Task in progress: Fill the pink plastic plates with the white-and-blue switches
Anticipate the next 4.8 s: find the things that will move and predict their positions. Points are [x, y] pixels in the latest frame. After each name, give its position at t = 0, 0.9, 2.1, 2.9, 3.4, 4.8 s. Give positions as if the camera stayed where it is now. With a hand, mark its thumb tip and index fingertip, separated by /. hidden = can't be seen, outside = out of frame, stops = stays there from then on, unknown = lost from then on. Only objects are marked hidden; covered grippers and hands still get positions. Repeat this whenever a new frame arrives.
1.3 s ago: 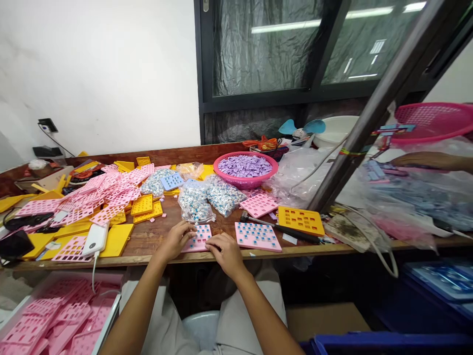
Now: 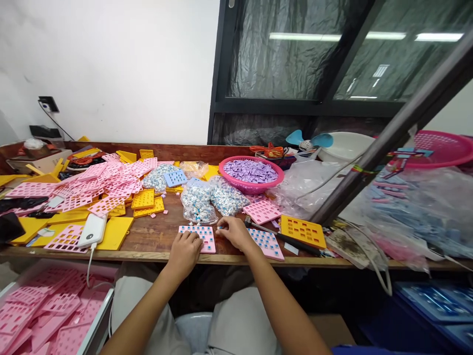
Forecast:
pink plate filled with white-and-blue switches: [197, 239] [194, 239] [198, 239] [198, 239] [199, 236] [247, 234]
pink plate filled with white-and-blue switches: [264, 243] [264, 243] [264, 243] [264, 243] [264, 243] [248, 248]
left hand: [202, 243]/[202, 244] [203, 269]/[202, 245] [195, 243]/[197, 228] [192, 221]/[190, 222] [191, 252]/[189, 222] [240, 255]/[242, 219]
right hand: [217, 231]/[217, 227] [205, 241]/[202, 242] [206, 243]/[203, 244] [206, 250]/[211, 228] [209, 245]/[213, 227] [252, 250]/[254, 233]

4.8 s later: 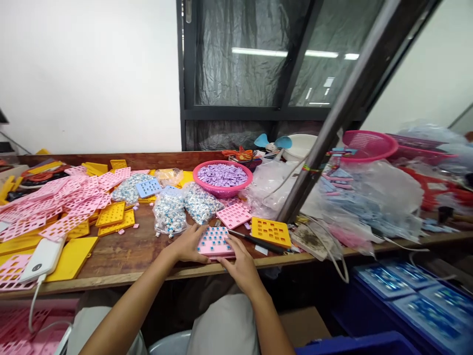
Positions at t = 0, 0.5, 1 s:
pink plate filled with white-and-blue switches: [215, 241] [127, 243] [116, 234]
pink plate filled with white-and-blue switches: [218, 254] [132, 252] [123, 243]
left hand: [208, 263]/[211, 225] [128, 260]/[121, 231] [130, 247]/[126, 233]
right hand: [220, 256]/[222, 238] [232, 222]/[235, 213] [225, 221]/[225, 213]

